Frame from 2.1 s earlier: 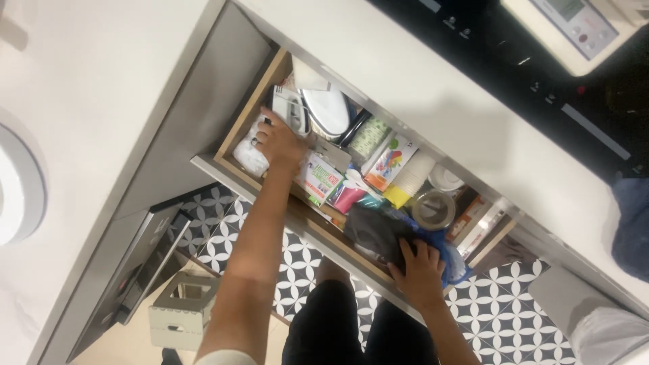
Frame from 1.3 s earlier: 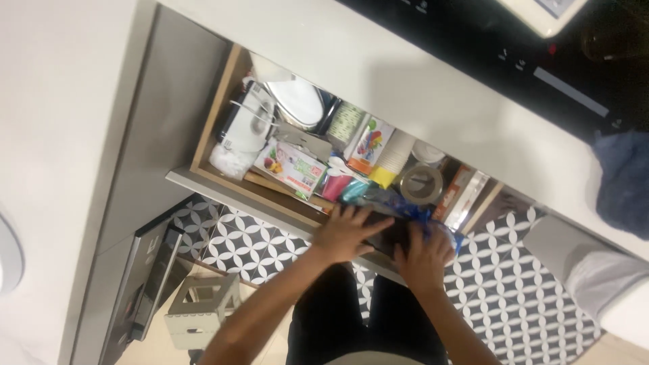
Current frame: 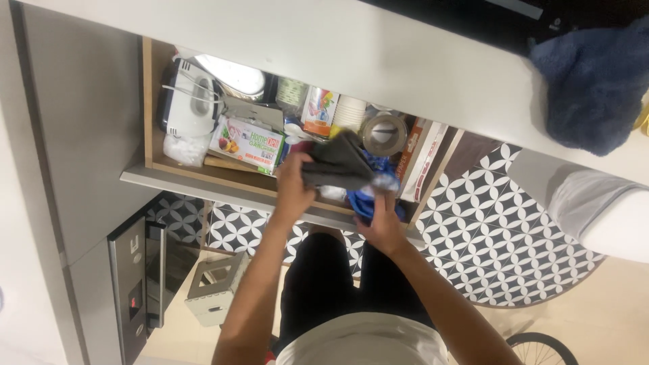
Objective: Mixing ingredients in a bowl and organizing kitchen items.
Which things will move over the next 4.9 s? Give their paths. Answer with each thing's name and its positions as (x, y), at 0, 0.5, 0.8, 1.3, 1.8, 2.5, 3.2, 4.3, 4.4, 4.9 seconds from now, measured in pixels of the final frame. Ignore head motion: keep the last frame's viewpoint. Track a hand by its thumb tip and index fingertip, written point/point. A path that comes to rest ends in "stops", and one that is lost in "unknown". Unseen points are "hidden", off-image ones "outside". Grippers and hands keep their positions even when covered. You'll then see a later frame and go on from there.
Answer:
dark gray cloth: (337, 164) (323, 160) (326, 177) (297, 180) (297, 180) (297, 180) (309, 170) (362, 185) (361, 195) (275, 130)
bright blue cloth: (371, 199) (416, 215) (400, 220) (394, 248) (364, 235) (307, 255) (160, 207) (260, 186) (223, 192) (180, 159)
left hand: (310, 185)/(310, 162) (298, 182)/(305, 145) (325, 209)/(330, 163) (345, 230)/(354, 226) (309, 233)/(311, 204) (306, 242)/(294, 225) (239, 204)/(201, 188) (279, 201)/(262, 184) (258, 199)/(241, 181) (262, 165)/(239, 149)
right hand: (355, 221)/(365, 191) (419, 219)/(421, 207) (428, 216)/(420, 224) (433, 196)/(401, 201) (462, 172)/(390, 163) (377, 243)/(378, 218) (339, 180)/(340, 166) (366, 197)/(375, 167) (365, 196)/(380, 166) (330, 159)/(322, 151)

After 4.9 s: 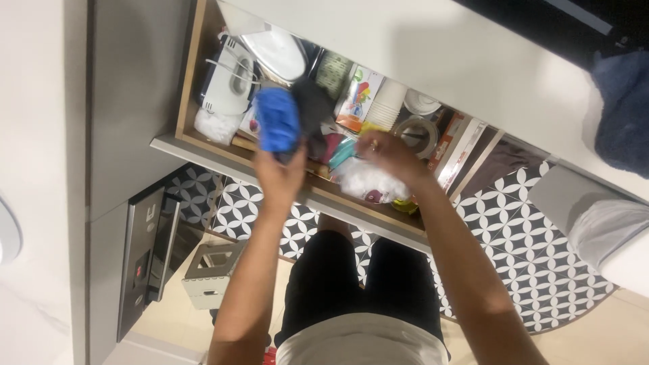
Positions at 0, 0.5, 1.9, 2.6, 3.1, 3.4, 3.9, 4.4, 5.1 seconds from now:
dark gray cloth: (311, 117) (265, 137) (337, 144) (337, 144) (337, 144) (337, 144) (337, 144) (367, 157) (359, 159)
bright blue cloth: (277, 120) (240, 140) (404, 178) (404, 178) (404, 178) (404, 178) (258, 177) (317, 196) (338, 188)
translucent white plastic bag: (369, 179) (375, 193) (426, 190) (341, 148) (396, 196) (379, 200) (344, 180) (380, 205) hidden
white, green and orange box of bags: (250, 122) (250, 122) (250, 122) (250, 122) (250, 122) (250, 122) (250, 122) (250, 122) (170, 159)
left hand: (304, 146)/(286, 127) (266, 160)/(246, 151) (404, 208)/(386, 167) (338, 172)/(324, 148) (397, 179)/(393, 178) (395, 180)/(397, 172) (329, 198)/(313, 148) (365, 205)/(356, 166) (277, 158)/(272, 124)
right hand: (365, 153)/(358, 144) (388, 225)/(383, 210) (442, 190)/(443, 174) (390, 200)/(398, 176) (392, 216)/(383, 206) (391, 207)/(389, 202) (358, 178)/(365, 166) (391, 176)/(389, 171) (364, 185)/(365, 172)

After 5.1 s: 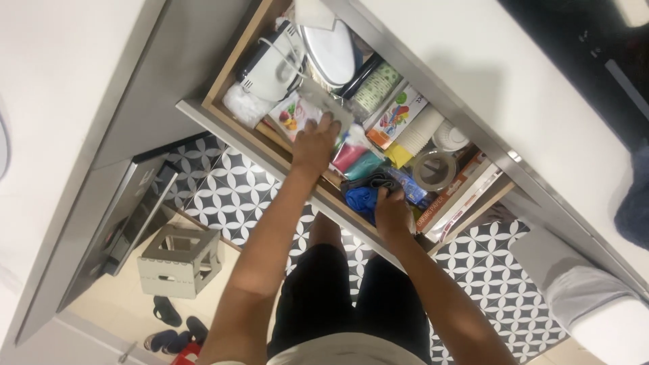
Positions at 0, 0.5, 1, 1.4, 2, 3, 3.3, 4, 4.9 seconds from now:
white, green and orange box of bags: (307, 117) (296, 135) (320, 136) (322, 140) (315, 132) (351, 220) (352, 220) (354, 218) (320, 162)
left hand: (324, 152)/(334, 119) (310, 178)/(312, 165) (307, 178)/(314, 167) (310, 180)/(308, 144) (318, 176)/(317, 170) (341, 249)/(357, 231) (344, 248)/(358, 228) (344, 218)/(358, 200) (317, 198)/(299, 146)
right hand: (382, 205)/(387, 194) (307, 149)/(314, 127) (318, 142)/(328, 122) (332, 140)/(334, 143) (336, 147)/(336, 147) (375, 241)/(376, 216) (378, 235)/(375, 210) (357, 231)/(361, 207) (359, 145)/(358, 143)

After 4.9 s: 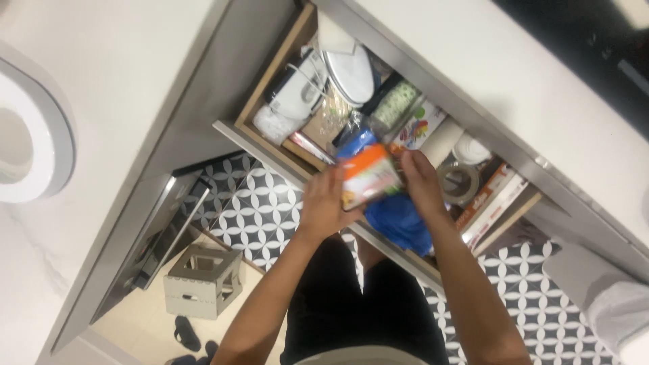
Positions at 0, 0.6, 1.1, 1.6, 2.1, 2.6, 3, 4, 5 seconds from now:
white and black hand mixer: (297, 89) (297, 89) (297, 89) (297, 89) (297, 89) (297, 89) (299, 50) (347, 97) (321, 78)
white, green and orange box of bags: (368, 176) (334, 78) (365, 114) stops
flat cream plastic scraper: (336, 33) (336, 33) outside (317, 93) (309, 119) (273, 127) (244, 90) (320, 56) hidden
oval metal baking pan: (351, 73) (361, 32) (353, 12) outside (351, 17) (344, 21) outside outside (344, 19)
left hand: (361, 212)/(343, 163) (364, 98)/(343, 84) (387, 11)/(379, 9) (310, 124)/(315, 105) (299, 142)/(306, 126) (273, 149)/(266, 125) (248, 131)/(232, 99) (319, 99)/(325, 74) (334, 117)/(327, 61)
right hand: (399, 159)/(397, 156) (363, 74)/(386, 21) (376, 72)/(392, 48) (373, 64)/(393, 14) (381, 68)/(396, 36) (374, 80)/(392, 49) (306, 89)/(288, 34) (338, 137)/(326, 103) (367, 80)/(411, 31)

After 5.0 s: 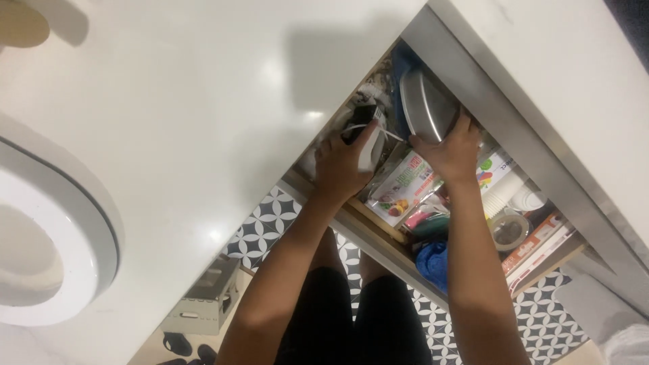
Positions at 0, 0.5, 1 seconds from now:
white and black hand mixer: (363, 137) (352, 190) (349, 181)
oval metal baking pan: (430, 105) (405, 119) (411, 113)
left hand: (371, 178)/(375, 124) (358, 221)/(364, 169) (357, 209)/(353, 161)
right hand: (410, 144)/(463, 104) (363, 138)/(412, 116) (360, 126)/(414, 111)

